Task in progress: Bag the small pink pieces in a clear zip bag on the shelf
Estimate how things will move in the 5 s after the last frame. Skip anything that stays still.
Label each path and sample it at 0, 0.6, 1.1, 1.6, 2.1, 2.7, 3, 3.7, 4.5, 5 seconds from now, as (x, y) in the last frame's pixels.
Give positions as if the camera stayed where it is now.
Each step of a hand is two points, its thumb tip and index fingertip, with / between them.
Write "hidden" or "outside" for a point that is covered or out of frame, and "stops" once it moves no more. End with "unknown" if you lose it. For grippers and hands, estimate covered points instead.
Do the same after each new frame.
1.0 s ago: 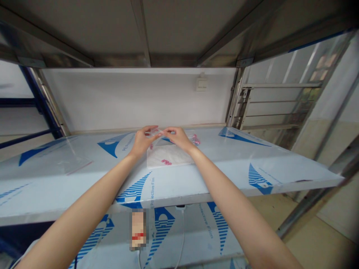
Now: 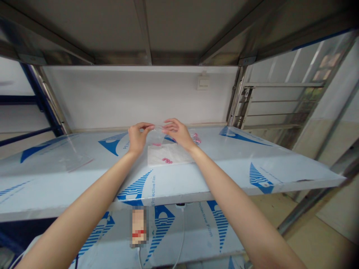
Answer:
clear zip bag: (157, 136) (160, 135) (161, 136) (163, 137) (164, 139) (171, 131) (171, 133) (176, 136) (181, 134) (178, 136)
clear zip bag: (77, 160) (77, 160) (77, 160) (77, 160) (77, 160) (77, 160) (77, 160) (77, 160) (67, 159) (59, 158)
left hand: (153, 126)/(154, 127) (154, 125)/(154, 127) (156, 126)/(155, 127) (159, 128)/(158, 129) (162, 130)/(161, 131) (163, 137)/(163, 138) (162, 138)/(163, 138) (161, 136)/(162, 142) (118, 134)/(115, 129) (72, 157)/(73, 157)
right hand: (162, 132)/(164, 125) (166, 125)/(166, 126) (167, 125)/(167, 128) (164, 128)/(164, 127) (163, 129)/(163, 130) (174, 120)/(174, 121) (176, 124)/(176, 126) (182, 131)/(183, 134) (188, 125)/(186, 127) (183, 129)/(181, 132)

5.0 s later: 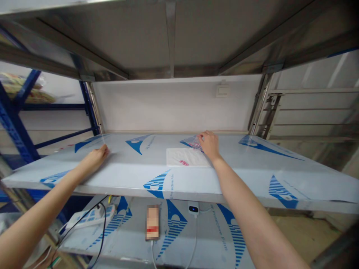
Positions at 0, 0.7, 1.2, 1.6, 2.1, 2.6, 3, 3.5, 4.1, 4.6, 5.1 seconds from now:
clear zip bag: (196, 142) (205, 143) stops
clear zip bag: (105, 151) (170, 138) (182, 144) (179, 141) (180, 147) (180, 147) (178, 142) (181, 144) stops
left hand: (110, 152)/(110, 152) (167, 130)/(170, 135) (182, 145)/(180, 150) (179, 140)/(176, 146) (181, 147)/(179, 149) (180, 145)/(179, 149) (175, 140)/(175, 143) (179, 145)/(179, 146) (183, 149)/(184, 136) (184, 149)/(186, 137) (187, 149)/(185, 133)
right hand: (200, 136)/(198, 138) (187, 135)/(182, 137) (187, 137)/(186, 135) (186, 135)/(190, 129) (177, 143)/(178, 148) (180, 144)/(179, 150) (183, 140)/(181, 144) (182, 144)/(178, 143) (185, 143)/(181, 142) (179, 143)/(179, 144) (179, 141)/(184, 143)

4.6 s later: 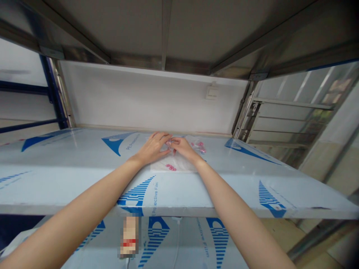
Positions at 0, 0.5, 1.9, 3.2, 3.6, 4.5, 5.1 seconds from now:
clear zip bag: (169, 146) (169, 146) (162, 143) (166, 145) (165, 144) (159, 143) (165, 147)
left hand: (170, 151)/(173, 137) (174, 151)/(173, 132) (169, 139)/(166, 132) (175, 145)/(172, 134) (172, 142)/(169, 133) (167, 139)/(164, 131) (173, 144)/(171, 135)
right hand: (166, 143)/(165, 145) (166, 141)/(172, 144) (169, 165)/(166, 163) (173, 132)/(174, 133) (178, 130)/(176, 133) (165, 155)/(165, 155) (175, 132)/(175, 133)

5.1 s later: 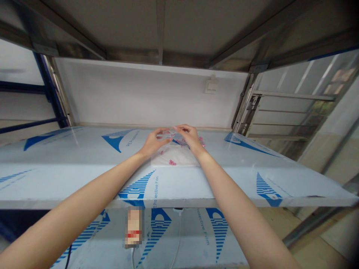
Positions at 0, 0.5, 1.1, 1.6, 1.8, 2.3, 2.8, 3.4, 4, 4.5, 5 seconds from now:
clear zip bag: (164, 142) (158, 140) (163, 143) (161, 142) (157, 139) (156, 139) (163, 142) (162, 143) (157, 141) (159, 141) (161, 142)
left hand: (173, 139)/(170, 130) (165, 133)/(162, 127) (171, 140)/(169, 132) (168, 136)/(165, 130) (165, 134)/(162, 129) (163, 133)/(161, 128) (171, 139)/(170, 131) (171, 138)/(169, 132) (165, 136)/(163, 131) (166, 136)/(164, 130) (170, 139)/(169, 132)
right hand: (174, 127)/(174, 129) (170, 161)/(168, 160) (170, 132)/(170, 133) (172, 134)/(172, 134) (170, 158)/(169, 156) (173, 163)/(172, 161) (175, 130)/(174, 131) (171, 132)/(170, 132) (177, 165)/(176, 161) (175, 162)/(175, 161) (169, 133)/(169, 133)

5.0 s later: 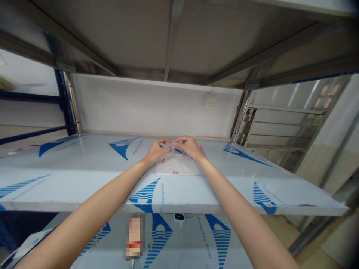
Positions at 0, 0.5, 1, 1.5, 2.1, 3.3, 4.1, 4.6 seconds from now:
small pink piece: (177, 173) (177, 173) (178, 169) (178, 142) hidden hidden hidden hidden
small pink piece: (174, 173) (174, 173) (174, 173) (174, 173) (174, 173) (177, 144) hidden hidden
left hand: (174, 149)/(173, 142) (171, 146)/(170, 140) (171, 146)/(169, 140) (176, 149)/(175, 143) (172, 145)/(170, 139) (177, 151)/(176, 144) (170, 142)/(169, 143) (168, 141)/(167, 143)
right hand: (173, 144)/(173, 143) (180, 170)/(177, 167) (178, 174)/(177, 172) (177, 142)/(177, 142) (176, 165)/(173, 162) (176, 144)/(175, 145) (176, 147)/(175, 146) (178, 145)/(178, 147)

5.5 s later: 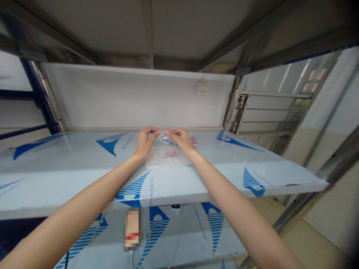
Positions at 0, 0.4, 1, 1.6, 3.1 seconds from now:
clear zip bag: (166, 144) (167, 146) (166, 147) (174, 135) (179, 157)
left hand: (160, 132)/(160, 134) (163, 135)/(162, 136) (160, 136)/(161, 136) (159, 134)/(158, 128) outside
right hand: (165, 132)/(165, 133) (164, 134)/(166, 138) (166, 135)/(164, 138) (177, 129)/(174, 129) (214, 215)/(215, 202)

